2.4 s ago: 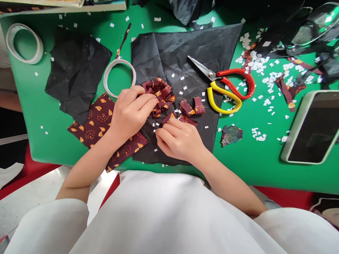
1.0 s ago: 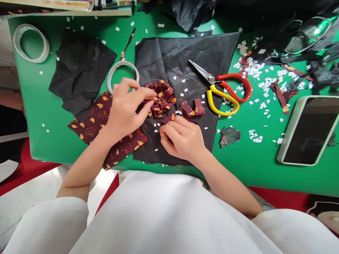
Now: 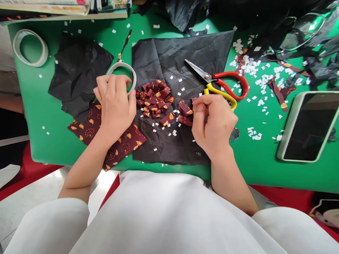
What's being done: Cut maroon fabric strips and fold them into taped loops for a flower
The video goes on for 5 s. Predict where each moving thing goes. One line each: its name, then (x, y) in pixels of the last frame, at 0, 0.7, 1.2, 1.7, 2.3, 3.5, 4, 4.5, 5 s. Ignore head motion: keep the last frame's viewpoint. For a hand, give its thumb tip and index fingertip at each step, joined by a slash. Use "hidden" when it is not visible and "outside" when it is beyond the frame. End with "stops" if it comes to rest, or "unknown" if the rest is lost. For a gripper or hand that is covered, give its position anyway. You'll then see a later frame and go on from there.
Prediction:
thin white tape roll: (121, 79) (120, 77) (128, 61) (142, 70) (150, 78) (152, 82) (152, 82) (134, 80) (122, 79)
red and yellow scissors: (214, 81) (214, 83) (232, 83) (199, 109) (186, 113) (185, 112) (186, 114) (205, 98) (217, 84)
left hand: (137, 90)/(134, 85) (134, 91)/(135, 79) (135, 92)/(138, 83) (147, 100)/(148, 99) (150, 106)/(151, 106) (153, 106)/(153, 99) (151, 106)/(153, 105) unknown
right hand: (202, 105)/(191, 105) (217, 100)/(217, 85) (218, 95)/(226, 93) (184, 116)/(200, 109) (177, 116)/(190, 107) (180, 114)/(188, 111) (180, 115)/(193, 116) (198, 103)/(205, 103) (212, 96)/(220, 87)

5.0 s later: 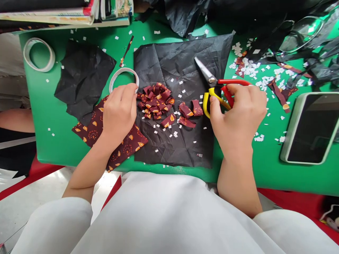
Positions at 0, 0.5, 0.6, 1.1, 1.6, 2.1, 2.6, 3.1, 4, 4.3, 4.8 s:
left hand: (135, 95)/(139, 88) (157, 113)/(160, 115) (159, 114)/(162, 117) (165, 127)/(166, 130) (168, 129)/(171, 133) (168, 126)/(169, 125) (170, 125)/(166, 123) (168, 126)/(166, 124) (168, 126)/(169, 126) (167, 126)/(169, 127) (164, 127)/(167, 130)
right hand: (212, 98)/(220, 89) (173, 120)/(175, 113) (172, 121)/(174, 115) (176, 124)/(173, 128) (176, 123)/(171, 122) (174, 123)/(172, 123) (173, 123)/(170, 123) (172, 124)/(169, 125) (171, 125)/(171, 129) (171, 125)/(172, 128) (171, 125)/(173, 133)

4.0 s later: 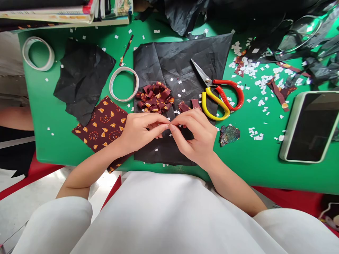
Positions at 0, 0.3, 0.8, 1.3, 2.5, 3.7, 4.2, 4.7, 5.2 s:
left hand: (167, 125)/(168, 125) (166, 125)/(168, 126) (164, 125)/(167, 129) (168, 128)/(169, 132) (166, 124)/(167, 129) (167, 129)/(166, 131) stops
right hand: (171, 124)/(171, 128) (171, 123)/(171, 127) (171, 124)/(172, 132) (174, 125)/(175, 136) (172, 125)/(172, 132) (172, 127)/(174, 137) stops

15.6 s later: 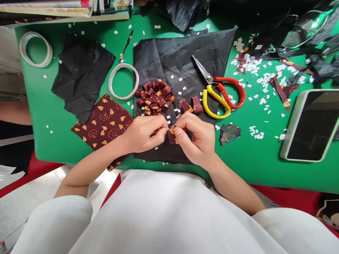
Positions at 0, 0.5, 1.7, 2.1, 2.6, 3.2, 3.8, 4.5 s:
small maroon fabric strip: (172, 135) (172, 128) (170, 116) (165, 108) (156, 98) (156, 94) stops
left hand: (163, 127)/(160, 134) (161, 129)/(161, 136) (171, 119)/(160, 112) (164, 112)/(154, 106) (151, 104)/(157, 96) (147, 97)/(156, 94) (147, 90)/(158, 91) (146, 93)/(155, 94)
right hand: (175, 126)/(178, 138) (178, 121)/(178, 128) (174, 118)/(169, 120) (174, 118)/(169, 119) (172, 120)/(166, 120) (164, 119)/(157, 111) (158, 117)/(156, 108) (150, 123)/(155, 108)

